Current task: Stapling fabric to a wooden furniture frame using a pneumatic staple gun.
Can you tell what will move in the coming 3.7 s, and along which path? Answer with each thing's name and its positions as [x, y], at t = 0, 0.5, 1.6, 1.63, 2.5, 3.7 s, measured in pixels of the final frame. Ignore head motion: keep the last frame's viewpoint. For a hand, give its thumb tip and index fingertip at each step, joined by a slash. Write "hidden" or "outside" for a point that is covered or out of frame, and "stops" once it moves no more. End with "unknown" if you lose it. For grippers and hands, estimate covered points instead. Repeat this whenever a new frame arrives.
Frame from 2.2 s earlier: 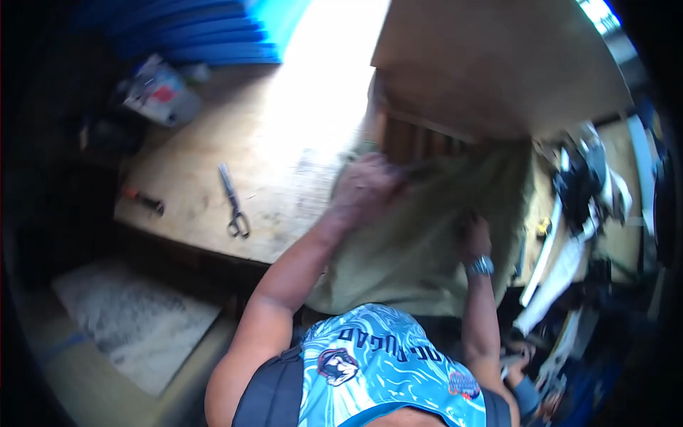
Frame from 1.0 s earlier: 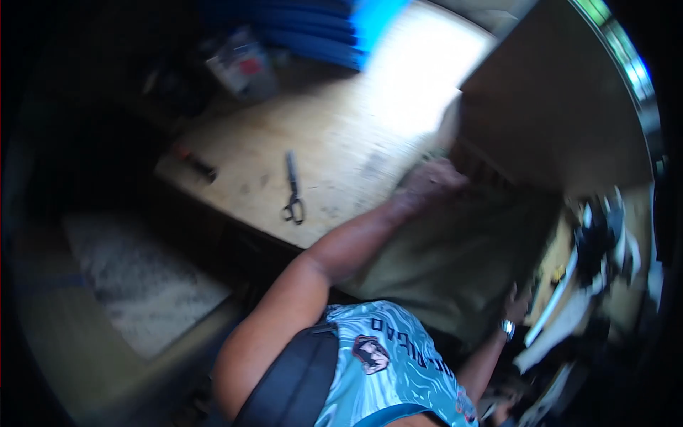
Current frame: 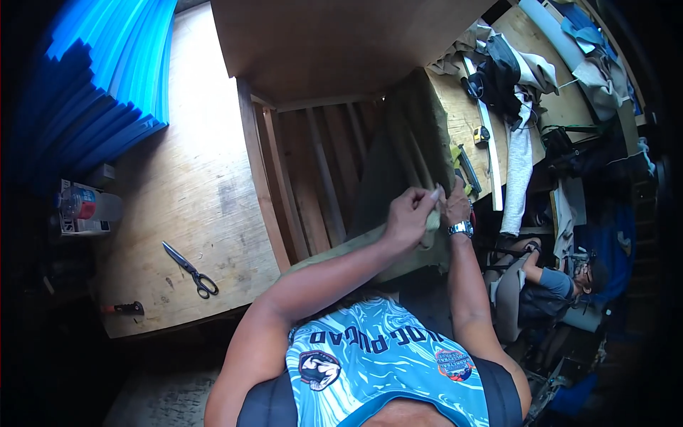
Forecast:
wooden furniture frame: [331, 120] [331, 120] [341, 119] [339, 118] [334, 90] [269, 131]
olive green fabric: [400, 192] [403, 204] [377, 221] [371, 220] [298, 223] [273, 270]
left hand: [436, 192]/[434, 198] [430, 199]/[431, 216] [247, 196]/[235, 165] [239, 188]/[229, 157] [389, 151]/[371, 123] [364, 227]/[352, 193]
right hand: [439, 186]/[455, 177] [442, 185]/[453, 176] [430, 194]/[431, 189] [423, 194]/[426, 191] [366, 245]/[359, 241] [410, 217]/[407, 211]

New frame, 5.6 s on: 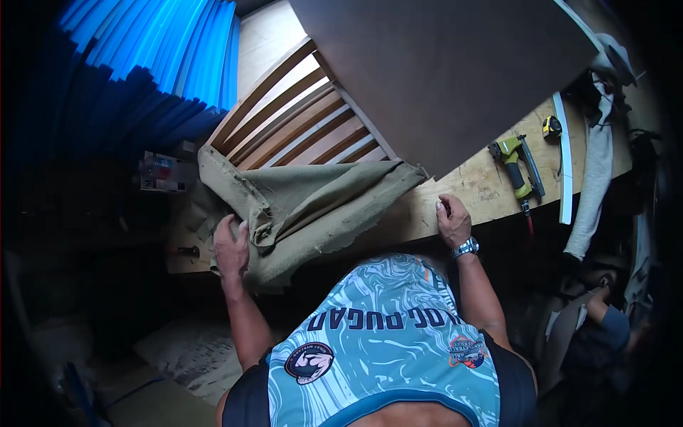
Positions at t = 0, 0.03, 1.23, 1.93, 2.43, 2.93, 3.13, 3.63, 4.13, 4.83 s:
wooden furniture frame: [341, 117] [341, 117] [312, 92] [302, 97] [307, 94] [308, 95] [311, 95] stops
olive green fabric: [293, 208] [293, 208] [312, 185] [322, 196] [330, 192] [325, 188] [320, 187] [316, 172] stops
black scissors: [232, 231] [232, 231] [232, 231] [214, 229] [193, 207] stops
green pneumatic staple gun: [516, 168] [516, 168] [516, 168] [516, 168] [516, 168] [516, 168] [516, 168] [503, 172] [502, 165] [451, 90]
left hand: [244, 224]/[232, 217] [242, 228]/[230, 222] [320, 238]/[322, 222] [213, 236]/[211, 226] [210, 180]/[205, 178] [247, 179]/[238, 157] [247, 181]/[237, 159] [244, 179]/[237, 158] [273, 146]/[260, 124] [360, 116]/[359, 99]
right hand: [440, 204]/[442, 197] [439, 205]/[442, 197] [354, 158]/[359, 133] [364, 182]/[367, 161] [378, 178]/[403, 149] [389, 173]/[415, 162] [392, 174]/[416, 166] [444, 176]/[461, 172] [455, 173]/[473, 157] [306, 65]/[320, 84]

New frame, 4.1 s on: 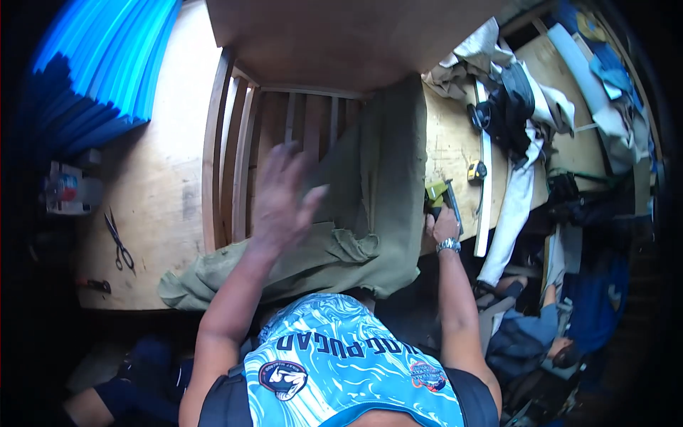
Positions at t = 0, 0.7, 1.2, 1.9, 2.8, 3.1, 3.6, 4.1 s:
green pneumatic staple gun: [442, 203] [412, 125] [387, 118] [388, 116] [380, 111] [386, 112] [420, 108] [414, 116]
left hand: [319, 190]/[302, 155] [374, 161]/[374, 141] [363, 150]/[363, 138] [366, 154]/[365, 141] [364, 154]/[363, 140] [364, 154]/[364, 138] [373, 155]/[368, 133] [371, 130]/[371, 121]
right hand: [429, 216]/[443, 203] [420, 119]/[414, 141] [381, 107]/[388, 122] [374, 113]/[391, 116] [374, 101]/[378, 118] [377, 106]/[383, 122] [419, 113]/[422, 119] [430, 129]/[410, 107]

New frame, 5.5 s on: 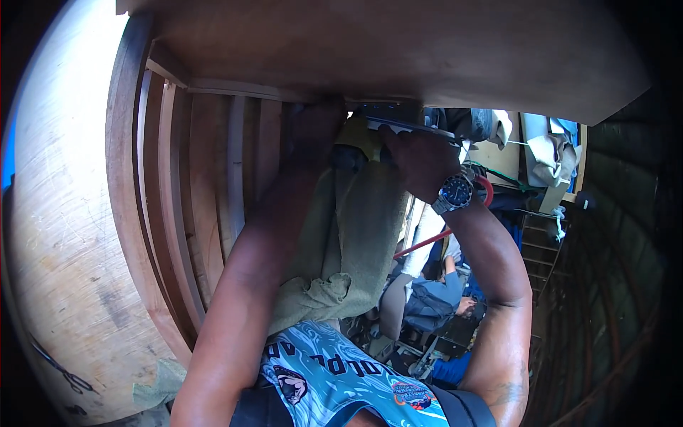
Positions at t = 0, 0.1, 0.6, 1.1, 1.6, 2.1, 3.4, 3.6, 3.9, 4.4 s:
olive green fabric: [336, 251] [336, 251] [336, 251] [336, 251] [336, 251] [336, 251] [288, 230] [288, 233] [299, 235] [293, 230]
green pneumatic staple gun: [379, 139] [379, 139] [373, 132] [368, 131] [400, 293] [415, 285] [366, 247] [365, 243] [390, 250] [439, 188]
left hand: [341, 113]/[340, 100] [340, 116]/[338, 105] [336, 108]/[337, 101] [337, 105]/[338, 99] [341, 121]/[347, 107] [354, 194]/[334, 163] [324, 91]/[324, 73] [322, 105]/[322, 85] [332, 116]/[325, 98] [320, 85]/[302, 80]
right hand: [401, 158]/[385, 129] [401, 157]/[389, 133] [391, 145]/[380, 124] [389, 143]/[380, 122] [412, 309]/[407, 278] [402, 302]/[406, 288] [351, 261]/[368, 238] [354, 261]/[370, 238] [380, 261]/[391, 248] [458, 184]/[432, 204]

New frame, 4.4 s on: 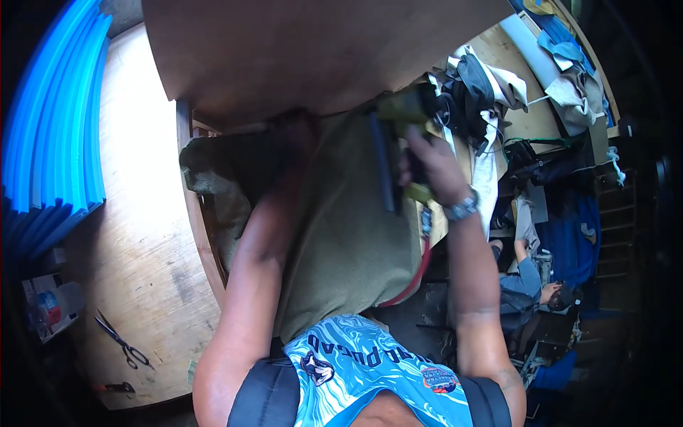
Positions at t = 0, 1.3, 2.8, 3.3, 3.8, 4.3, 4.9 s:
olive green fabric: [331, 230] [324, 228] [312, 231] [307, 229] [308, 233] [334, 249] [298, 235]
green pneumatic staple gun: [400, 144] [352, 134] [338, 133] [318, 132] [302, 129] stops
left hand: [317, 116]/[305, 117] [314, 117]/[306, 115] [257, 120]/[253, 120] [259, 122]/[252, 122] [241, 127]/[235, 115] [231, 233]/[234, 214] [175, 100]/[168, 80]
right hand: [409, 133]/[406, 161] [345, 124]/[350, 144] [324, 122]/[332, 147] [305, 122]/[313, 151] [288, 122]/[297, 143] [288, 122]/[294, 135] [294, 122]/[301, 140]

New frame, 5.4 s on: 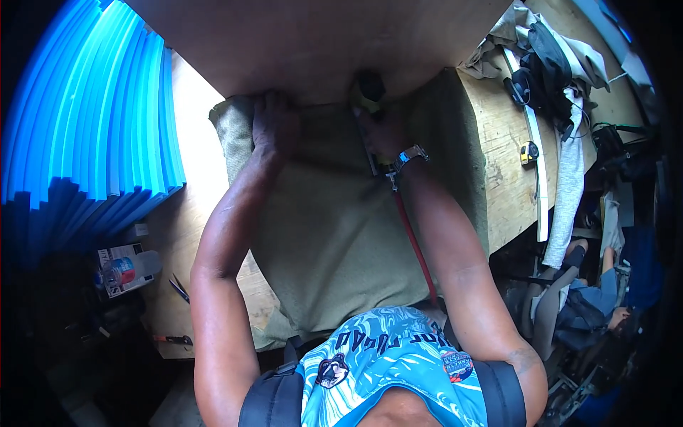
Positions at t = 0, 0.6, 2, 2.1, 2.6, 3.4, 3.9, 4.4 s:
green pneumatic staple gun: [369, 115] [368, 116] [328, 120] [321, 119] [316, 112] [329, 134] [309, 130] [315, 142]
left hand: [290, 120]/[285, 109] [293, 129]/[292, 125] [289, 111]/[290, 117] [289, 113]/[290, 116] [283, 125]/[279, 118] [262, 111]/[257, 107] [262, 112]/[258, 105] [252, 107]/[252, 96]
right hand: [354, 111]/[366, 129] [352, 111]/[365, 135] [310, 122]/[332, 139] [303, 123]/[326, 139] [298, 118]/[317, 127] [319, 113]/[321, 145] [294, 119]/[306, 143] [317, 117]/[309, 145]

